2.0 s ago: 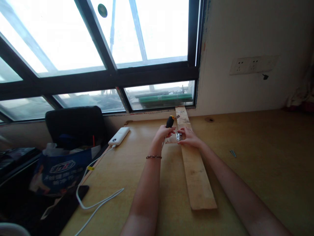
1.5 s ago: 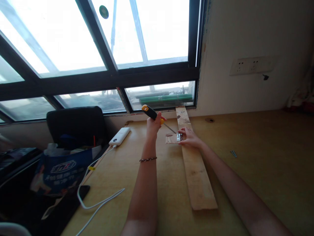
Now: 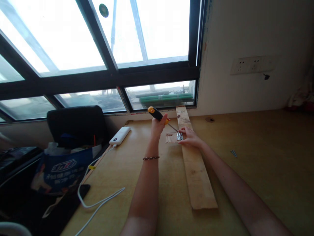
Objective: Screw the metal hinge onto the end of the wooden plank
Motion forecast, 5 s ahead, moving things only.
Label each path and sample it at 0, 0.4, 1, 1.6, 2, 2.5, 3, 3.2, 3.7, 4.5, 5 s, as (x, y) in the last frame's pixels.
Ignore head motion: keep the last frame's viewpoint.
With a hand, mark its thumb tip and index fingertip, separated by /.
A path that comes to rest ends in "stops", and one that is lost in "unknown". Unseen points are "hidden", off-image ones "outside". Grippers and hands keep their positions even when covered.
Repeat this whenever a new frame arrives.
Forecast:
black and yellow screwdriver: (160, 117) (162, 117) (164, 117) (164, 116) (163, 116) (164, 115) (176, 113) (170, 115) (174, 115) (164, 124) (162, 118)
left hand: (167, 114)/(169, 120) (170, 115)/(170, 121) (172, 117)/(171, 120) (171, 115)/(172, 120) (173, 116)/(169, 118) (172, 119)/(166, 112) (180, 119)/(175, 113) (176, 120)/(172, 114) (178, 121)/(174, 116) (170, 129)/(169, 122) (170, 117)/(162, 118)

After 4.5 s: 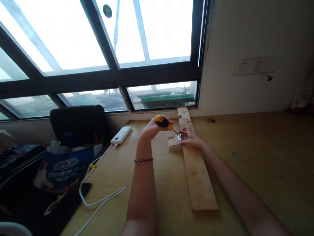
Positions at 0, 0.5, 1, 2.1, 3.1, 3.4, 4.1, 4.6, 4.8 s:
black and yellow screwdriver: (165, 124) (163, 118) (158, 116) (169, 118) (175, 117) (174, 116) (171, 117) (171, 119) (171, 120)
left hand: (171, 129)/(170, 122) (171, 118)/(163, 118) (164, 113)/(157, 113) (176, 118)/(169, 117) (180, 120)/(175, 116) (178, 120)/(173, 113) (178, 119)/(169, 112) (177, 123)/(171, 115) (177, 125)/(171, 116)
right hand: (180, 144)/(180, 132) (180, 144)/(180, 132) (180, 144)/(179, 133) (183, 141)/(184, 125) stops

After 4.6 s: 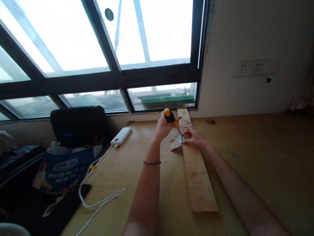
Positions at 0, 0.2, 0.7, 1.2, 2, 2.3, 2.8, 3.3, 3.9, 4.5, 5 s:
black and yellow screwdriver: (172, 120) (171, 121) (169, 117) (200, 173) (228, 155) (227, 156) (223, 157) (227, 165) stops
left hand: (178, 124)/(171, 116) (177, 126)/(171, 117) (178, 123)/(177, 115) (201, 177)/(210, 174) (175, 154)/(174, 152) (177, 153)/(176, 153) (158, 207)/(168, 200) outside unknown
right hand: (183, 143)/(183, 127) (183, 143)/(183, 128) (183, 142)/(183, 128) (201, 155)/(191, 159) (225, 156)/(225, 152) (226, 159)/(225, 155) (224, 160)/(223, 158) (229, 207)/(226, 210) unknown

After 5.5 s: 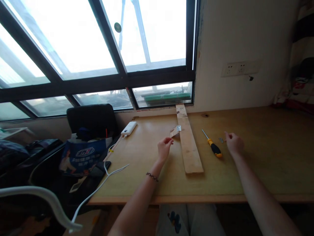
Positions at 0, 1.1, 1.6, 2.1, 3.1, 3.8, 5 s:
small metal screw: (222, 140) (217, 132) (178, 134) (180, 130) (174, 122) (176, 119) (173, 122)
left hand: (173, 140)/(173, 140) (182, 142)/(182, 147) (179, 140)/(180, 141) (174, 130)/(177, 130) stops
right hand: (228, 133)/(228, 136) (218, 135)/(219, 136) (182, 134)/(183, 134) (184, 134)/(186, 134) (178, 128)/(177, 127) (181, 122)/(182, 122) (178, 128)/(177, 127)

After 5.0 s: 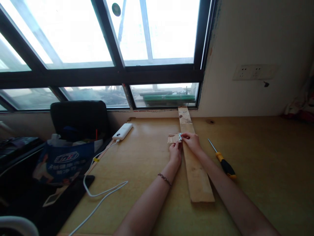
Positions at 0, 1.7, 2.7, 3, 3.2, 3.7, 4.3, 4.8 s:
black and yellow screwdriver: (223, 161) (188, 149) (148, 115) (159, 119) (163, 120) (167, 120) (170, 120) (171, 120)
left hand: (179, 141)/(179, 141) (187, 147)/(189, 139) (154, 113)/(156, 118) (167, 120)/(165, 121) (172, 122)/(169, 123) (175, 124)/(172, 125) (177, 124)/(175, 125) (177, 125)/(176, 125)

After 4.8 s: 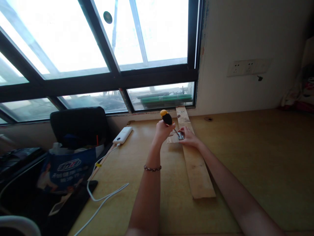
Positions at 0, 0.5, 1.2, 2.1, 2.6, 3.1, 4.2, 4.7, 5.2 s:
left hand: (174, 125)/(174, 125) (180, 126)/(176, 122) (177, 122)/(169, 117) (181, 123)/(172, 116) (174, 123)/(170, 118) (175, 123)/(170, 121) (176, 123)/(169, 121) (178, 124)/(174, 119) (180, 124)/(176, 122)

